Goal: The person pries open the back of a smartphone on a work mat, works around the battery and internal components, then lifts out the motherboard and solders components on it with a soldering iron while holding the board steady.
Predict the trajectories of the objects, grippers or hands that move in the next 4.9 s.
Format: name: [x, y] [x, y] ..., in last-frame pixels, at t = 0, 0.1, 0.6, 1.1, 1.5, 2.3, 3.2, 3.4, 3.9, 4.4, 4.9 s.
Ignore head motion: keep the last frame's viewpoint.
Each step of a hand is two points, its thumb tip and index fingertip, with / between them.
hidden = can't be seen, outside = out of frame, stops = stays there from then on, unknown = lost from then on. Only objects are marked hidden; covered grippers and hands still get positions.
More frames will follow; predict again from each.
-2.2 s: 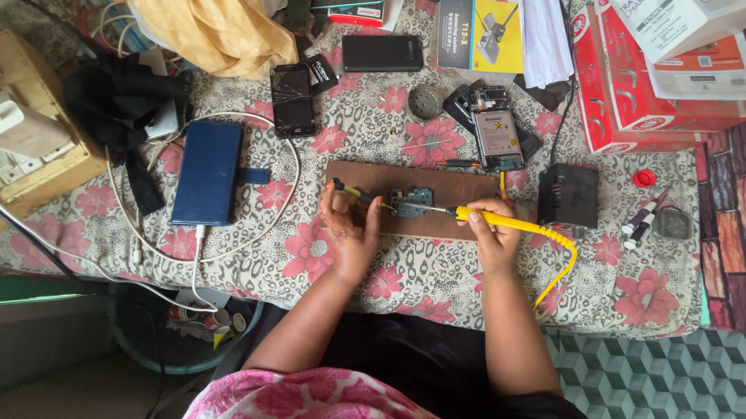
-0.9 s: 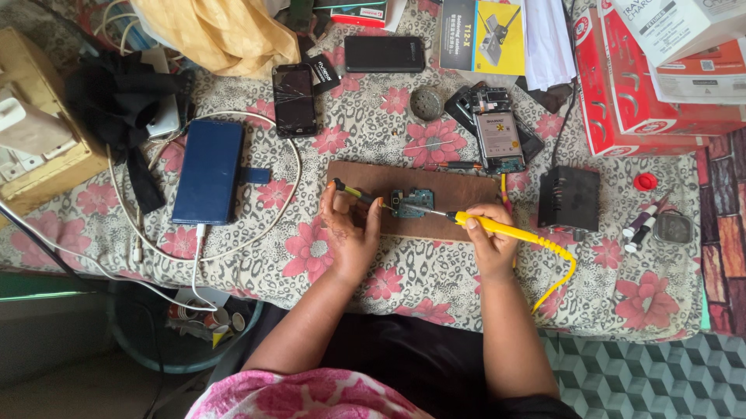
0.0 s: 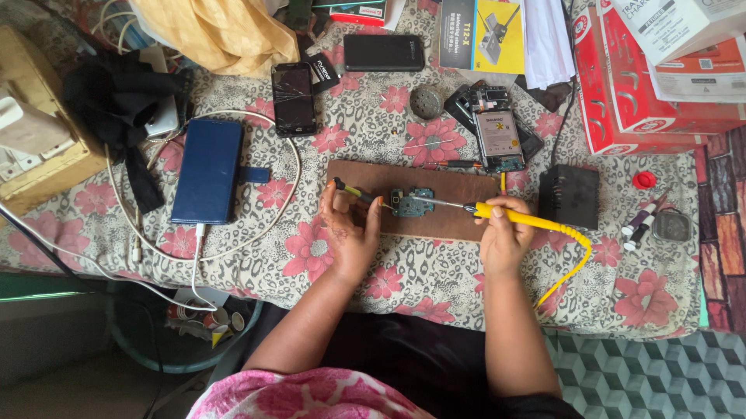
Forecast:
yellow soldering iron: [499, 213] [495, 214] [486, 217] [485, 218] [484, 218] [484, 219] [500, 212] [493, 214] [489, 214] [486, 217] [480, 208]
right hand: [497, 210]/[496, 204] [493, 210]/[491, 204] [478, 213]/[477, 207] [476, 215]/[476, 209] [475, 216]/[476, 210] [474, 217]/[476, 210] [498, 207]/[497, 203] [490, 208]/[489, 204] [483, 209]/[482, 204] [478, 212]/[480, 207] [466, 205]/[472, 202]

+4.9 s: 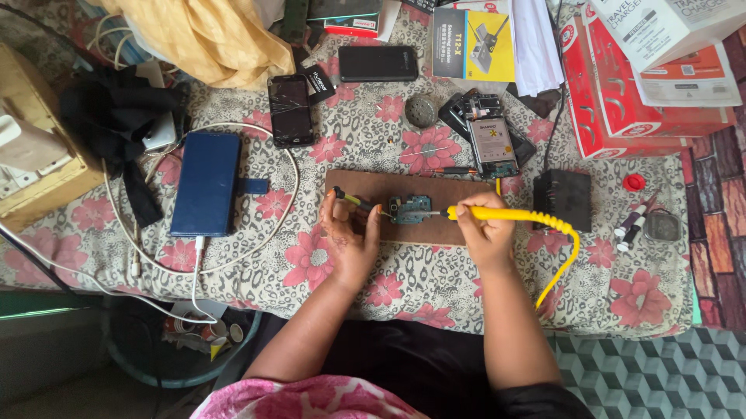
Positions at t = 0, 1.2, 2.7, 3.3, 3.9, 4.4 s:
yellow soldering iron: [476, 213] [487, 197] [477, 202] stops
right hand: [461, 210]/[467, 207] [480, 190]/[482, 190] [467, 196]/[469, 196] [481, 189]/[482, 188] [473, 192]/[474, 191] [473, 194]/[474, 194]

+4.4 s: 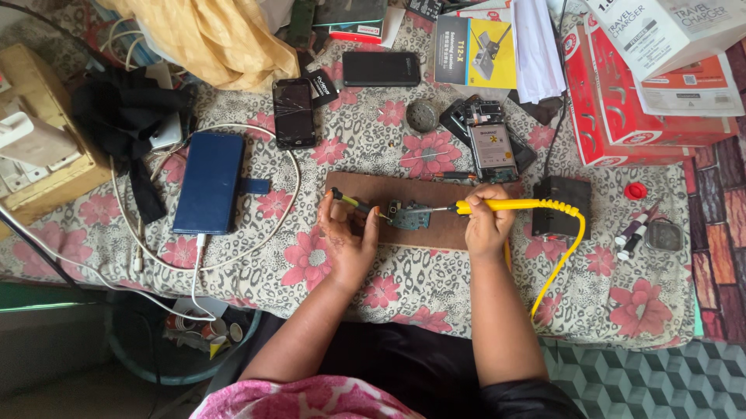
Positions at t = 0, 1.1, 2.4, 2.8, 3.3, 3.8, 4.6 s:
right hand: [474, 200]/[476, 200] [474, 201]/[476, 201] [482, 196]/[483, 196] [478, 198]/[482, 197] [474, 198]/[479, 199] [481, 193]/[482, 198] [486, 189]/[488, 194]

